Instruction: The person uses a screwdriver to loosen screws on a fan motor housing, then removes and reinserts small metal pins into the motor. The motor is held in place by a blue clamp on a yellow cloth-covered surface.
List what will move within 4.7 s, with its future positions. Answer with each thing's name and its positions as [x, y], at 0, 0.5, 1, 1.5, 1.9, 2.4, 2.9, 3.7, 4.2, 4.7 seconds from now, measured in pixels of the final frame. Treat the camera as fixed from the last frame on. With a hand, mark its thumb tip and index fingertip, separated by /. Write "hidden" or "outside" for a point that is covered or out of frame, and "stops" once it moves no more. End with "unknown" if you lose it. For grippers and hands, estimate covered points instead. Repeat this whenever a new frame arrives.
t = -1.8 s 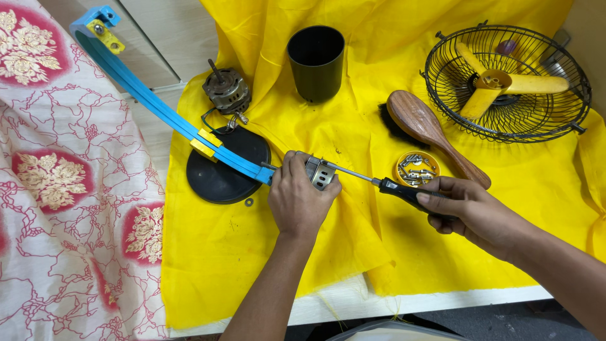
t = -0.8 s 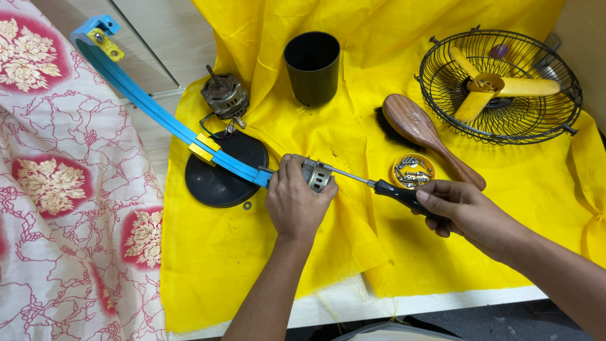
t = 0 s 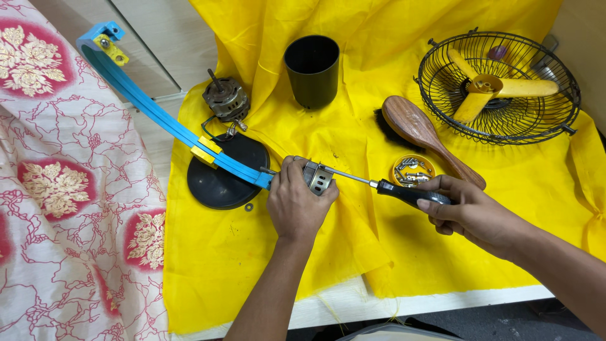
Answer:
right hand: [422, 203]/[417, 196] [424, 191]/[417, 188] [422, 187]/[423, 186] [422, 182]/[416, 186] [419, 186]/[416, 187] [417, 193]/[410, 193] [416, 184]/[407, 186] [415, 195]/[418, 191] [415, 178]/[410, 190] [413, 195]/[414, 188]

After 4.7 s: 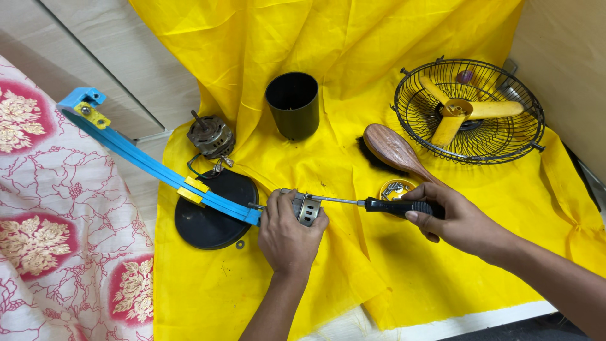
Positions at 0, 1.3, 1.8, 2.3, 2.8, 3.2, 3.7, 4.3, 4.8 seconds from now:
black-handled screwdriver: [374, 205] [377, 211] [377, 214] [427, 178] [427, 181] [406, 172] stops
square silver fan motor: [303, 209] [304, 207] [305, 209] [301, 200] [297, 199] [302, 195] [314, 193] [311, 200] [311, 200]
small metal screw: hidden hidden hidden hidden hidden hidden hidden [393, 190] [402, 201]
left hand: [319, 213]/[293, 196] [321, 215]/[294, 189] [322, 216]/[295, 190] [324, 227]/[284, 187] [315, 225]/[269, 193] [322, 209]/[278, 177] [334, 206]/[301, 177] [390, 202]/[388, 186] [401, 187]/[387, 206]
right hand: [405, 216]/[405, 208] [397, 223]/[394, 212] [407, 211]/[399, 225] [444, 200]/[447, 179] [444, 195]/[450, 173] [414, 194]/[411, 182] [415, 195]/[405, 180] [401, 196]/[400, 187] [411, 205]/[407, 195]

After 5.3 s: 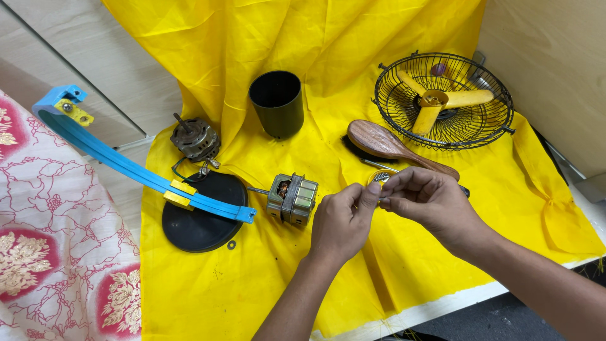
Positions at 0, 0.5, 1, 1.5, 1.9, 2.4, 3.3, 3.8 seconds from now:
left hand: [376, 186]/[363, 211] [379, 191]/[370, 211] [373, 184]/[369, 215] [380, 186]/[371, 214] [378, 184]/[375, 219] [371, 182]/[371, 219] [374, 191]/[372, 200] [371, 183]/[370, 204]

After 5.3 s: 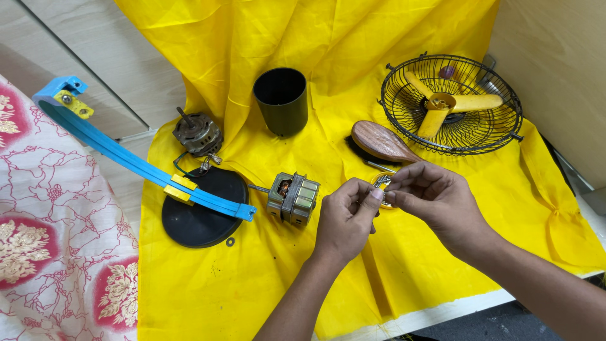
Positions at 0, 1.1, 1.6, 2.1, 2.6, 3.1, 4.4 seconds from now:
small metal screw: hidden [381, 193] [379, 198] [387, 194] [388, 198] [399, 199] [387, 200]
left hand: [379, 191]/[379, 202] [373, 177]/[376, 208] [372, 179]/[375, 218] [381, 187]/[380, 198] [377, 182]/[381, 207] [396, 201]/[395, 199] [305, 227]/[266, 216]
right hand: [396, 196]/[396, 184] [395, 194]/[393, 184] [394, 198]/[393, 186] [399, 195]/[398, 183] [404, 201]/[401, 192] [411, 204]/[404, 197] [398, 204]/[392, 201]

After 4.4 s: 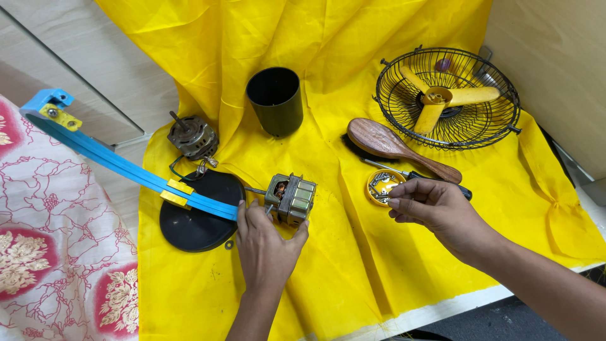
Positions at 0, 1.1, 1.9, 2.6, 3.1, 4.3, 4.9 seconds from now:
square silver fan motor: [291, 199] [296, 195] [314, 206] [308, 212] stops
small metal spacer pin: hidden hidden [290, 181] [296, 188] [288, 188] [296, 192] hidden
left hand: [305, 226]/[266, 216] [319, 203]/[272, 197] [333, 207]/[282, 192] [292, 188]/[286, 195] [281, 189]/[285, 186] [289, 192]/[293, 191] [307, 189]/[292, 194]
right hand: [397, 201]/[392, 198] [402, 204]/[396, 201] [398, 203]/[393, 201] [380, 208]/[377, 205] [379, 211]/[377, 210] [384, 210]/[380, 205] [383, 208]/[379, 204]

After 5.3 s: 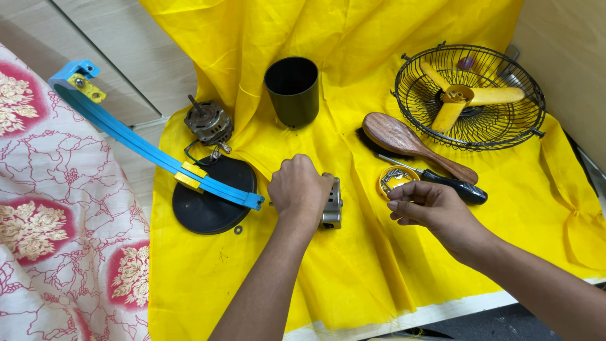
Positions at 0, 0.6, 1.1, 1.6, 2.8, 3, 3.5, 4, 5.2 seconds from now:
small metal screw: hidden hidden hidden hidden [353, 181] [348, 183] [340, 184] hidden hidden
left hand: [329, 178]/[308, 177] [311, 173]/[311, 172] [311, 182]/[315, 170] [323, 169]/[313, 173] [318, 179]/[318, 174] [315, 180]/[319, 172] stops
right hand: [397, 204]/[393, 200] [397, 206]/[393, 201] [395, 207]/[391, 203] [394, 206]/[391, 203] [365, 184]/[357, 159] [355, 191]/[348, 169] [350, 200]/[342, 184] [349, 201]/[339, 185] [333, 231]/[339, 187]

